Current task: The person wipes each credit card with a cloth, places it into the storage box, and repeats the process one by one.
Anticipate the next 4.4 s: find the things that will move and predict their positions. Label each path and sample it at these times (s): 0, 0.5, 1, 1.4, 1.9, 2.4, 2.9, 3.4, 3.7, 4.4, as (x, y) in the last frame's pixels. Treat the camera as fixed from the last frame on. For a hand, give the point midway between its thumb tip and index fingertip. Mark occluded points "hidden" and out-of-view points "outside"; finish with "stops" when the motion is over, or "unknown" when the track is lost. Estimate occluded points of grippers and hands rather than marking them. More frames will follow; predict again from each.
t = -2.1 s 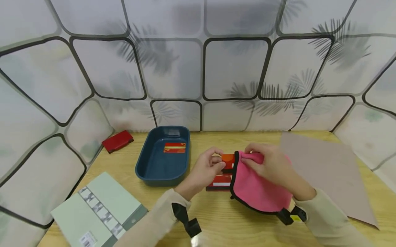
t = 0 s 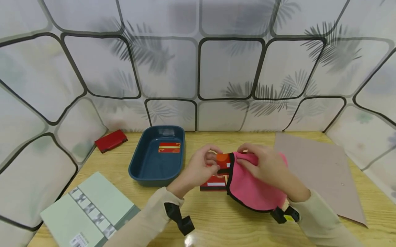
pink cloth with black trim: (256, 184) (269, 180) (265, 187) (252, 188) (258, 187) (269, 185) (272, 188) (253, 191) (252, 190) (268, 189)
right hand: (237, 158) (247, 154) (242, 159) (230, 162) (237, 162) (248, 160) (249, 163) (230, 167) (231, 166) (247, 163)

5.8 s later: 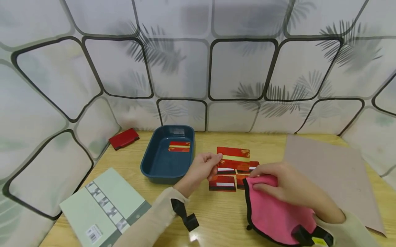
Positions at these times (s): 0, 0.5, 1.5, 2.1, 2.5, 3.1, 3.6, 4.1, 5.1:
pink cloth with black trim: (277, 211) (271, 198) (262, 185) (278, 180) (284, 187) (261, 187) (266, 187) (278, 182) (263, 188)
red credit card: (233, 158) (235, 165) (232, 161) (238, 163) (238, 160) (235, 165) (233, 169) (239, 166) hidden
left hand: (223, 160) (229, 164) (234, 160) (230, 160) (227, 157) (235, 164) (234, 165) (232, 163) (236, 162)
right hand: (251, 185) (244, 171) (241, 162) (259, 155) (261, 158) (239, 162) (245, 162) (259, 158) (241, 163)

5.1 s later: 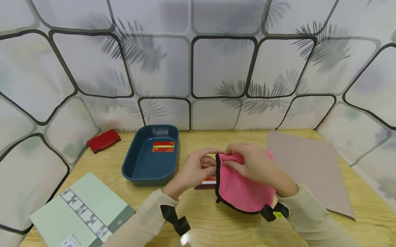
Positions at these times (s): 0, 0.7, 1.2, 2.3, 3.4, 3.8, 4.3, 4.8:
pink cloth with black trim: (246, 184) (262, 177) (267, 180) (273, 184) (278, 181) (278, 186) stops
red credit card: hidden (220, 162) (188, 134) (164, 144) (156, 148) stops
left hand: (220, 160) (210, 158) (177, 132) (155, 140) (198, 160) (203, 167) stops
right hand: (224, 161) (243, 154) (248, 157) (257, 159) (263, 156) (260, 162) (259, 159) (257, 160)

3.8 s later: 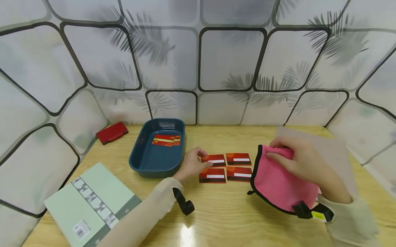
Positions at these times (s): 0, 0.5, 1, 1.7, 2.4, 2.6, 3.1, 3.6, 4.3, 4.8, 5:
pink cloth with black trim: (285, 180) (285, 178) (283, 179) (285, 182) (271, 182) (263, 181) (251, 181) (248, 179) (262, 178) (265, 181) (254, 184)
red credit card: (213, 161) (214, 160) (213, 160) (211, 159) (225, 157) (227, 156) (224, 151) (225, 154) (225, 158) stops
left hand: (209, 161) (209, 161) (209, 163) (207, 159) (216, 151) (219, 150) (221, 151) (220, 155) (215, 155) stops
right hand: (267, 155) (266, 152) (263, 154) (266, 157) (252, 157) (242, 157) (229, 159) (228, 158) (246, 153) (252, 153) (240, 158)

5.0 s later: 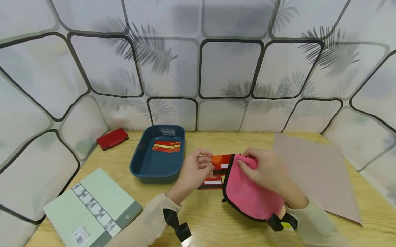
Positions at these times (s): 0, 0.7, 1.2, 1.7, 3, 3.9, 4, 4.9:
pink cloth with black trim: (254, 189) (246, 189) (263, 190) (275, 186) (246, 188) (268, 184) (270, 185) (263, 195)
right hand: (240, 163) (227, 166) (241, 167) (255, 161) (225, 165) (247, 160) (249, 161) (243, 170)

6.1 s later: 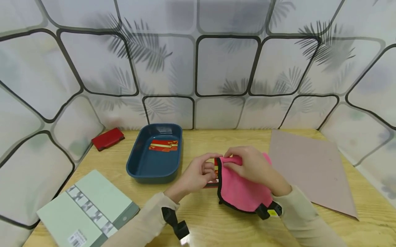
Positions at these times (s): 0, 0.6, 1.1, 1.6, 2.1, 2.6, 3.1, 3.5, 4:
pink cloth with black trim: (246, 185) (264, 178) (267, 172) (245, 183) (247, 183) (265, 179) (271, 182) (255, 185) (246, 187)
red credit card: (217, 167) (225, 166) (225, 164) (221, 164) (217, 165) (224, 165) (225, 160) (223, 163) hidden
right hand: (224, 163) (241, 156) (245, 150) (223, 161) (229, 161) (245, 157) (248, 157) (233, 163) (223, 167)

